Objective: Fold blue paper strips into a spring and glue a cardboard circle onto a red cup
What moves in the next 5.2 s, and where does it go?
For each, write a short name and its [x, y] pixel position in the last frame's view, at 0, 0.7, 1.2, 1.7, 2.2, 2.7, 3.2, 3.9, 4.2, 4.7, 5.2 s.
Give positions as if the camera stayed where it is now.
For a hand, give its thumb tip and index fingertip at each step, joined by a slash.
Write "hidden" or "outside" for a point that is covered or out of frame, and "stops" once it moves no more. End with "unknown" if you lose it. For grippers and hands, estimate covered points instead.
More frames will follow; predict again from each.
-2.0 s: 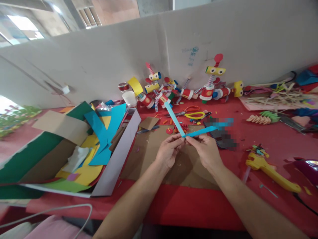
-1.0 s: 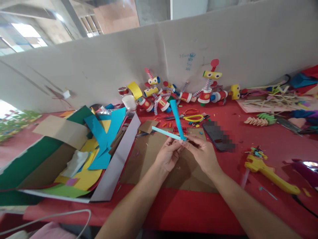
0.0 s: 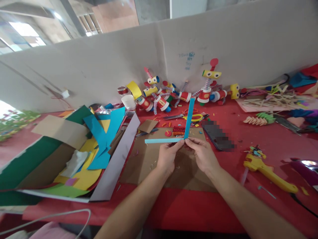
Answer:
right hand: [185, 140]/[184, 138] [185, 140]/[182, 136] [184, 139]/[182, 137] [184, 139]/[182, 139] [186, 138]/[187, 139] [184, 140]/[185, 140] [183, 142]/[183, 141] [182, 144]/[182, 142] [181, 147]/[181, 142] [184, 142]/[180, 142] [184, 140]/[181, 140]

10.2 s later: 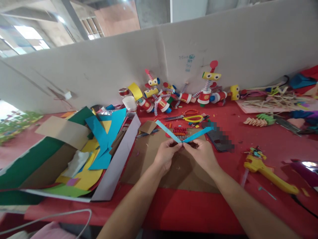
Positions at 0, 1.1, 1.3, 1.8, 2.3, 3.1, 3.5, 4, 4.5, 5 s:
right hand: [184, 143]/[184, 145] [182, 144]/[180, 142] [185, 143]/[181, 140] [182, 146]/[181, 141] [186, 143]/[182, 141] [185, 139]/[182, 139] [184, 140]/[182, 138] [186, 139]/[185, 139] [184, 141]/[183, 141] [184, 141]/[179, 140]

